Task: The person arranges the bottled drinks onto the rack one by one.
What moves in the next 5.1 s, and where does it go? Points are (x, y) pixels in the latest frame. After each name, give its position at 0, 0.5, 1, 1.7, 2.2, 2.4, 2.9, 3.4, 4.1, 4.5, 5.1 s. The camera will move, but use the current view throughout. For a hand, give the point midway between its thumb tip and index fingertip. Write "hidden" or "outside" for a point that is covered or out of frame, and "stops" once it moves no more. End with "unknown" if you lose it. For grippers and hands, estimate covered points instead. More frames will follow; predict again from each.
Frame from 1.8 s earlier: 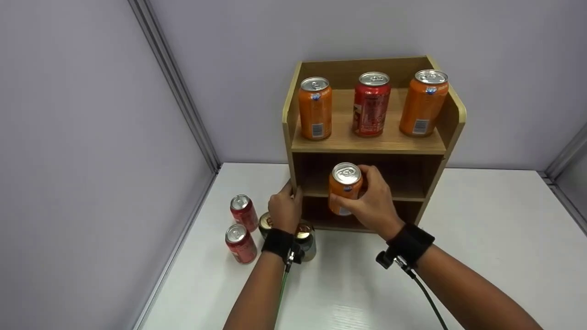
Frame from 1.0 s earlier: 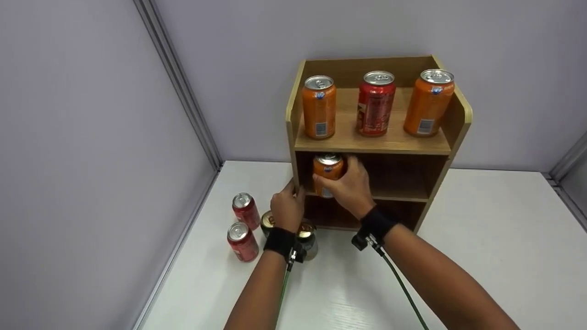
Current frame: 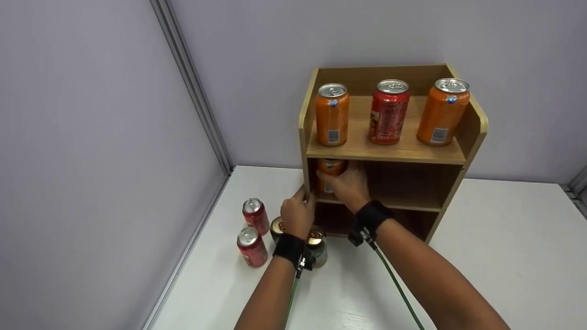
right hand: (333, 157) (332, 156) (332, 157) (330, 162) (341, 192) (342, 206) (355, 222) (386, 225) (461, 199) (470, 205) (456, 215)

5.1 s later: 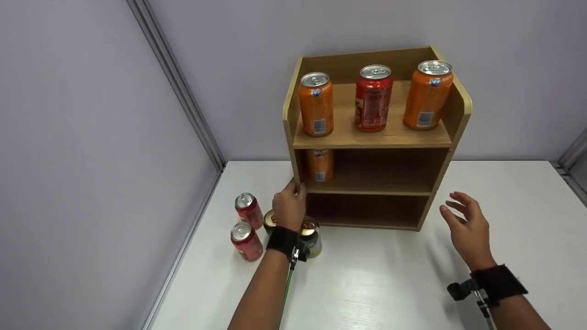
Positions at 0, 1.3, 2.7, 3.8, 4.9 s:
green and gold can: (311, 238) (311, 238) (308, 235) (306, 235) (317, 220)
left hand: (304, 182) (304, 181) (311, 218) (309, 233) (322, 219)
right hand: (446, 198) (414, 206) stops

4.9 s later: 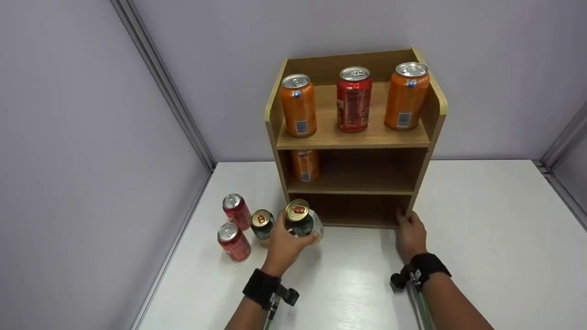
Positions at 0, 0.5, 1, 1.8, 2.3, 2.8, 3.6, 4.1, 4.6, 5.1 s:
green and gold can: (302, 220) (319, 198) (345, 179) (346, 167) stops
left hand: (307, 219) (323, 196) (348, 179) (349, 163) (349, 157) (349, 154) (348, 155) (346, 163) (339, 175) (329, 184)

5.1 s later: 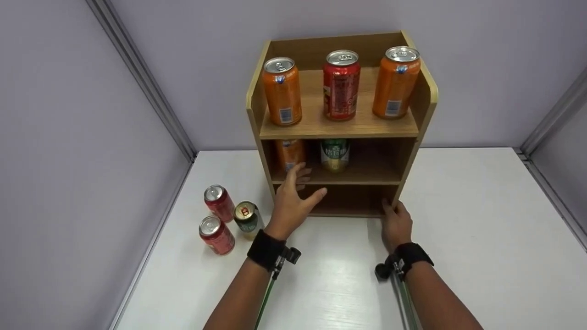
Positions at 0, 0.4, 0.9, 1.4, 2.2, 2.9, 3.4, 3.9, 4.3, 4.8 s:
green and gold can: (249, 220) (249, 220) (249, 220) (249, 217) (247, 217) (247, 217) (251, 220) (266, 219) (287, 216) (313, 208)
left hand: (315, 175) (302, 187) (281, 201) (254, 205) (249, 213) (251, 217) (257, 219) (271, 218) (291, 215) (315, 207)

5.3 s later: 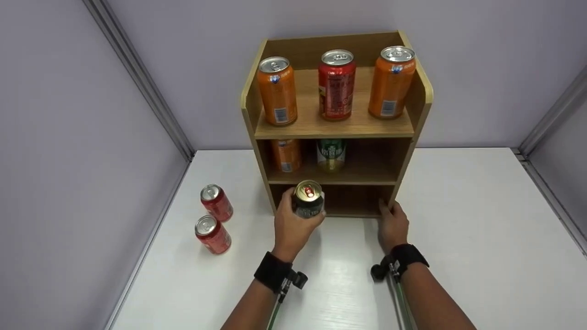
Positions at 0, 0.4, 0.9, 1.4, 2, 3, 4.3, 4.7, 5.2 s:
green and gold can: (308, 200) (317, 189) (344, 174) (362, 164) (371, 158) (380, 151) stops
left hand: (313, 198) (320, 188) (346, 174) (364, 164) (372, 158) (380, 142) stops

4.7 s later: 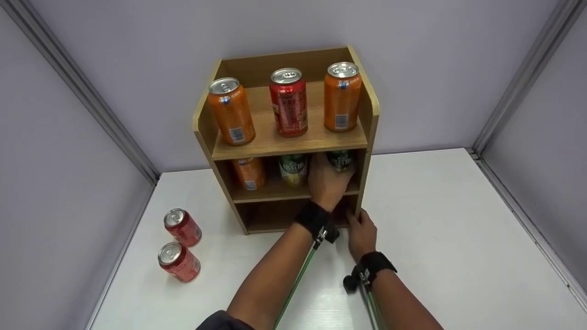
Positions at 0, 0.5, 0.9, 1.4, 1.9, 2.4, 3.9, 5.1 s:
left hand: (339, 151) (340, 152) (340, 153) (334, 162) (331, 176) (312, 200) (186, 236) (183, 257)

